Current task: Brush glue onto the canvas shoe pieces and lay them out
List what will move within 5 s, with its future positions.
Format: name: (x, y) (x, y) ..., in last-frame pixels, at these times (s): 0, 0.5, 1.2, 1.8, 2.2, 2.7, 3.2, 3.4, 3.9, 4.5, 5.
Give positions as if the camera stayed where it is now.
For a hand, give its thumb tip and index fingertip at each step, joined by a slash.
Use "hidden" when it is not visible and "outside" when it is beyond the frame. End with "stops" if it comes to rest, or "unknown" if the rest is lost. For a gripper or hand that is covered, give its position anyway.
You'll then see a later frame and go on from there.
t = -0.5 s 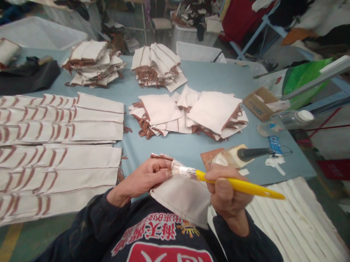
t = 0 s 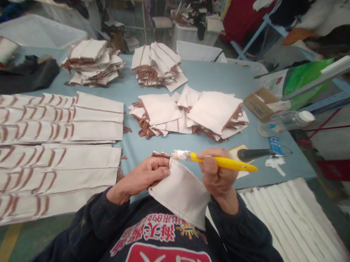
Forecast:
yellow-handled glue brush: (213, 161) (213, 159) (211, 154) (223, 183) (232, 199) (228, 198) (223, 200) (218, 196) (204, 170) (213, 183) (224, 171)
white canvas shoe piece with brown lining: (179, 189) (178, 186) (182, 171) (171, 178) (172, 168) (172, 166) (172, 166) (172, 166) (174, 167) (173, 169) (175, 171)
left hand: (177, 170)/(174, 177) (174, 169)/(173, 173) (165, 175)/(164, 176) (164, 183)/(159, 193) (162, 182)/(165, 195) (162, 180)/(164, 193) (163, 179)/(163, 192) (165, 180)/(166, 192) (169, 183)/(169, 195) (167, 183)/(171, 194) (173, 173)/(168, 181)
right hand: (205, 160)/(197, 162) (207, 155)/(196, 151) (207, 149)/(201, 149) (216, 173)/(204, 173) (211, 189)/(202, 188) (210, 190)/(199, 192) (217, 187)/(205, 190) (209, 185)/(198, 190) (205, 155)/(199, 167) (213, 170)/(200, 183) (227, 155)/(214, 169)

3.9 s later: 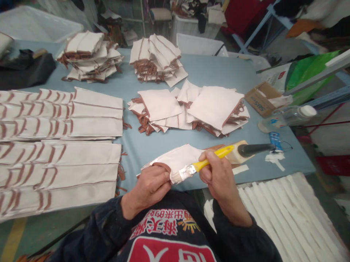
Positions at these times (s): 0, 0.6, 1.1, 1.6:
yellow-handled glue brush: (203, 164) (212, 176) (224, 163) (232, 160)
white canvas shoe piece with brown lining: (174, 162) (172, 163) (175, 165) (185, 177)
left hand: (169, 177)/(169, 189) (167, 177)/(171, 187) (173, 167)/(168, 175) (176, 169)/(167, 174)
right hand: (205, 149)/(198, 161) (213, 163)/(200, 176) (227, 148)/(214, 163) (225, 154)/(211, 156)

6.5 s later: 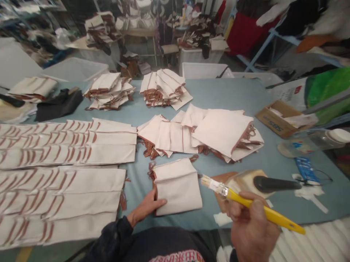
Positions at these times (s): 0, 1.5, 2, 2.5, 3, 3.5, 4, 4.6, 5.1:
yellow-handled glue brush: (247, 204) (253, 205) (252, 204) (253, 207) (243, 218) (238, 218) (254, 223) (227, 240) (205, 252)
white canvas shoe piece with brown lining: (176, 186) (178, 184) (178, 185) (179, 186) (180, 188) (180, 191) (179, 194) (181, 210) (176, 228)
left hand: (168, 200)/(170, 189) (170, 187)/(167, 188) (171, 188)/(168, 190) (172, 189)/(170, 191) (174, 192)/(170, 193) (175, 197)/(170, 198) (175, 200)/(171, 206) (162, 221)/(176, 210) (152, 244)/(168, 230)
right hand: (254, 198)/(240, 195) (253, 199)/(240, 199) (254, 198)/(242, 198) (254, 207)/(247, 201) (243, 224)/(235, 212) (238, 223)/(231, 212) (263, 223)/(256, 221) (237, 232)/(222, 230) (201, 243)/(188, 241)

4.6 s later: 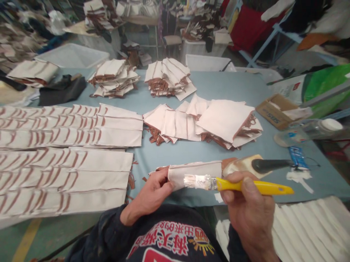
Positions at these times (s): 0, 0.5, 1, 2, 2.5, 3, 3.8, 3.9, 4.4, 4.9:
yellow-handled glue brush: (236, 186) (221, 187) (221, 196) (226, 201) (253, 200) (224, 189) (220, 173) (220, 173) (212, 178) (238, 171)
white canvas shoe piece with brown lining: (191, 176) (189, 187) (187, 189) (184, 183) (172, 164) (171, 166) (169, 170) (169, 171) (171, 172) (179, 173)
left hand: (176, 184)/(186, 177) (169, 198)/(182, 189) (171, 196)/(183, 184) (169, 190)/(181, 182) (166, 185)/(175, 194) (164, 184)/(173, 191) (168, 187)/(176, 192) (168, 188)/(177, 192) (170, 190)/(182, 192) (166, 181)/(173, 178)
right hand: (246, 176)/(231, 182) (218, 181)/(206, 184) (215, 187)/(203, 187) (211, 196)/(202, 190) (248, 196)/(230, 192) (213, 185)/(203, 189) (210, 164)/(206, 174) (211, 163)/(207, 173) (200, 169)/(198, 184) (246, 159)/(235, 168)

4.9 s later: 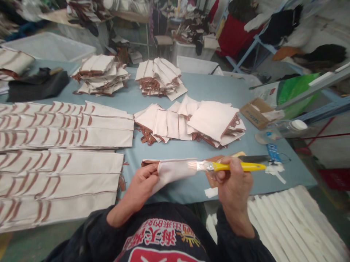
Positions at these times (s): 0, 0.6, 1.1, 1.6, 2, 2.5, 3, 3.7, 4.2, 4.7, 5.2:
yellow-handled glue brush: (225, 167) (219, 173) (212, 191) (208, 159) (242, 141) (259, 153) (232, 195) (233, 172) (240, 182) (223, 180) (226, 194)
white canvas shoe piece with brown lining: (172, 172) (175, 176) (185, 182) (189, 187) (200, 169) (203, 174) (194, 184) (184, 176) (189, 189) (184, 192) (167, 168)
left hand: (159, 180)/(166, 176) (167, 187)/(174, 168) (170, 191)/(177, 177) (181, 194)/(188, 182) (173, 190)/(175, 191) (180, 189)/(186, 180) (189, 176)/(183, 180) (177, 172)/(174, 176) (175, 179)/(173, 183) (173, 183)/(174, 191) (169, 187)/(171, 198)
right hand: (232, 155)/(223, 164) (213, 163)/(204, 169) (212, 181)/(200, 187) (208, 155)/(201, 152) (244, 135)/(231, 136) (272, 149)/(249, 148) (225, 202)/(215, 189) (236, 167)/(221, 171) (223, 175)/(210, 176) (214, 178)/(204, 179) (212, 184)/(205, 190)

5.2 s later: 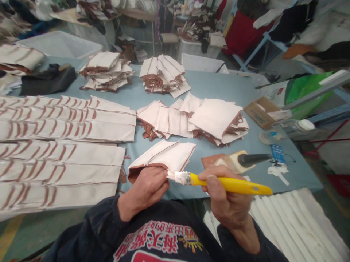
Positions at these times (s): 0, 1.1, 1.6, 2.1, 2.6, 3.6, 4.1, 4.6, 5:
yellow-handled glue brush: (219, 183) (212, 169) (204, 141) (192, 150) (187, 142) (206, 159) (207, 160) (197, 173) (214, 164)
white canvas shoe piece with brown lining: (164, 160) (167, 158) (170, 160) (169, 162) (168, 165) (163, 170) (170, 173) (169, 173) (157, 153)
left hand: (165, 178)/(167, 188) (162, 175)/(167, 184) (160, 171)/(166, 180) unknown
right hand: (206, 173)/(199, 179) (210, 160)/(199, 170) (209, 137)/(199, 142) (197, 144)/(187, 150) (186, 141)/(180, 140) (200, 156)/(191, 158) (200, 160)/(191, 162) (186, 169)/(177, 165) (197, 160)/(189, 164)

